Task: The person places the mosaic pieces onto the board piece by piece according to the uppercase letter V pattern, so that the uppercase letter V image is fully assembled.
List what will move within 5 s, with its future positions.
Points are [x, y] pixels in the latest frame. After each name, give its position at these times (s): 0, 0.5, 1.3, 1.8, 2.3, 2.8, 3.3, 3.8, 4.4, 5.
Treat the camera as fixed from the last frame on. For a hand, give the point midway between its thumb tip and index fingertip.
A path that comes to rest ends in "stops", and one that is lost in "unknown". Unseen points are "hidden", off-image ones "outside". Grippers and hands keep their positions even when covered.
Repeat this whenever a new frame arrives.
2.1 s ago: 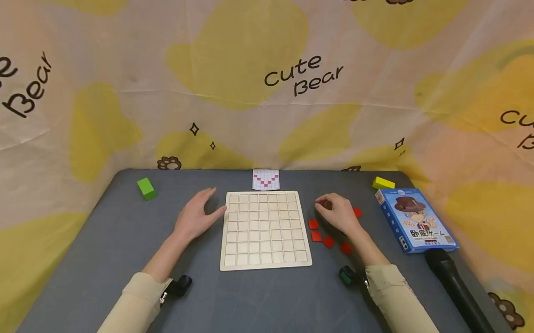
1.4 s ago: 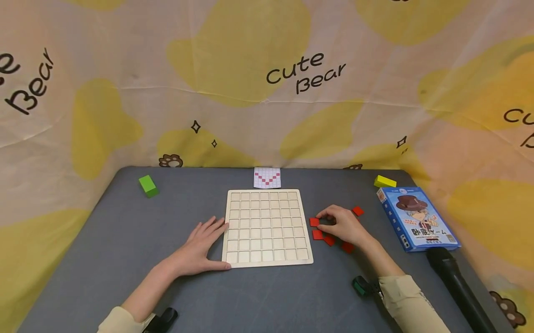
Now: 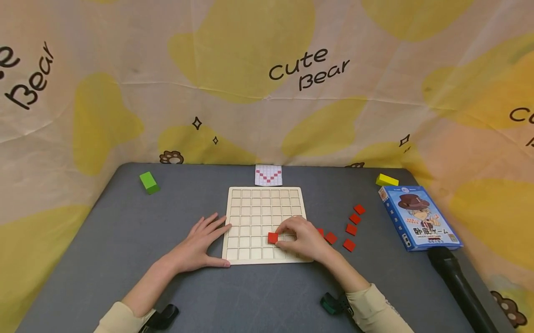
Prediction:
red square mosaic tile: [321, 232] [321, 232] [321, 232] [319, 233] [318, 232] [305, 229] [285, 229] [265, 230] [256, 230] [256, 230]
right hand: [273, 240] [268, 243] [300, 233] [317, 233] [317, 233] [304, 231] [285, 231] [264, 232] [255, 231] [281, 227]

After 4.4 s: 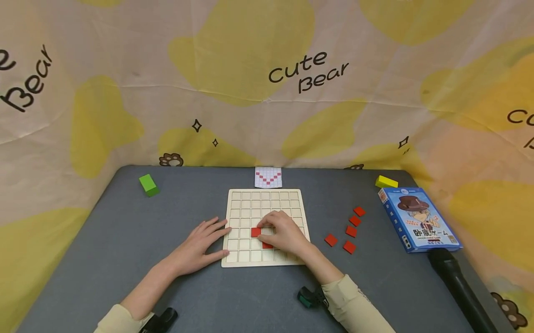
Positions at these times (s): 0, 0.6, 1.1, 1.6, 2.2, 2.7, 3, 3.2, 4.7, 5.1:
red square mosaic tile: [331, 240] [331, 240] [330, 240] [330, 240] [322, 233] [299, 227] [285, 226] [276, 226] [244, 222] [244, 222]
right hand: [255, 234] [281, 229] [313, 231] [329, 240] [323, 235] [300, 230] [286, 229] [276, 228] [251, 221] [270, 219]

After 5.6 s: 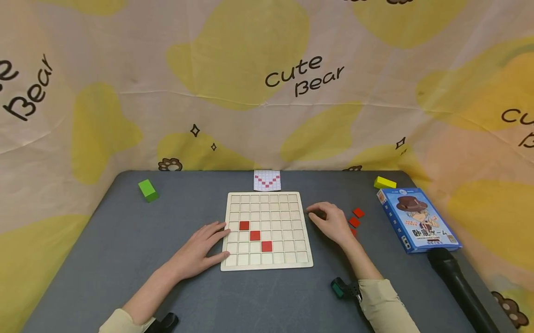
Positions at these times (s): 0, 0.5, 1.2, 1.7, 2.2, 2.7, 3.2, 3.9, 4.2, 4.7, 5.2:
red square mosaic tile: [359, 213] [350, 210] [339, 207] [333, 208] [311, 207] [283, 210] [256, 215] [235, 217] stops
right hand: [306, 213] [340, 207] [339, 208] [334, 210] [311, 210] [283, 212] [255, 217] [235, 216] [233, 217] [247, 213] [293, 216]

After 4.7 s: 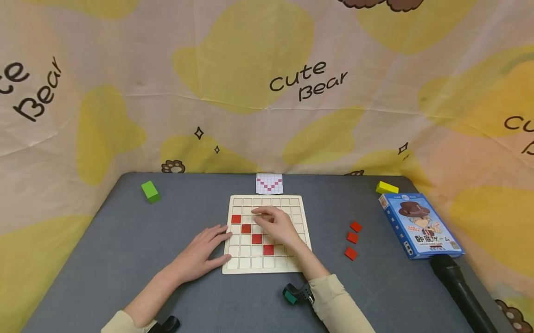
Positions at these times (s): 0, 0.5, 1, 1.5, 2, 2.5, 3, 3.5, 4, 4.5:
red square mosaic tile: [355, 227] [355, 227] [348, 225] [342, 224] [338, 225] [336, 225] [332, 226] [308, 227] [286, 237] [280, 238]
right hand: [250, 216] [295, 219] [349, 221] [341, 224] [340, 227] [339, 228] [333, 228] [308, 230] [287, 239] [280, 239]

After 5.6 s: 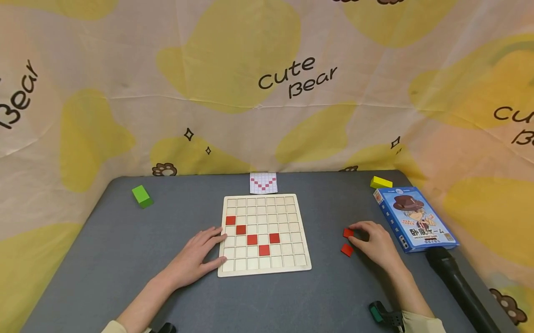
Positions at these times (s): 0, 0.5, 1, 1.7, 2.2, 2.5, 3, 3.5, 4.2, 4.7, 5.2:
red square mosaic tile: [348, 233] [347, 233] [338, 230] [301, 229] [287, 227] stops
red square mosaic tile: [347, 250] [347, 250] [347, 250] [347, 250] [347, 250] [347, 250] [347, 250] [347, 249] [347, 249] [344, 244] [336, 241]
right hand: [347, 234] [348, 235] [338, 232] [302, 231] [288, 229] [285, 227] [286, 227] [311, 231] [342, 249] [343, 247] [334, 242]

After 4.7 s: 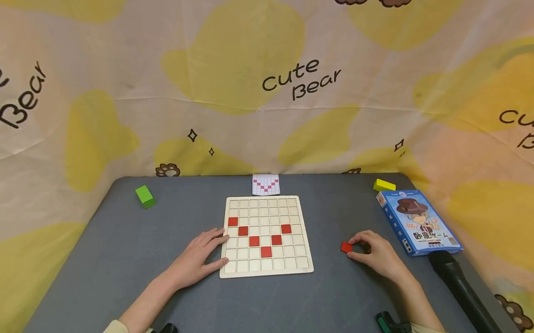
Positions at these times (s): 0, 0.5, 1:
red square mosaic tile: [346, 247] [338, 243] [319, 234]
right hand: [345, 250] [337, 244] [318, 236]

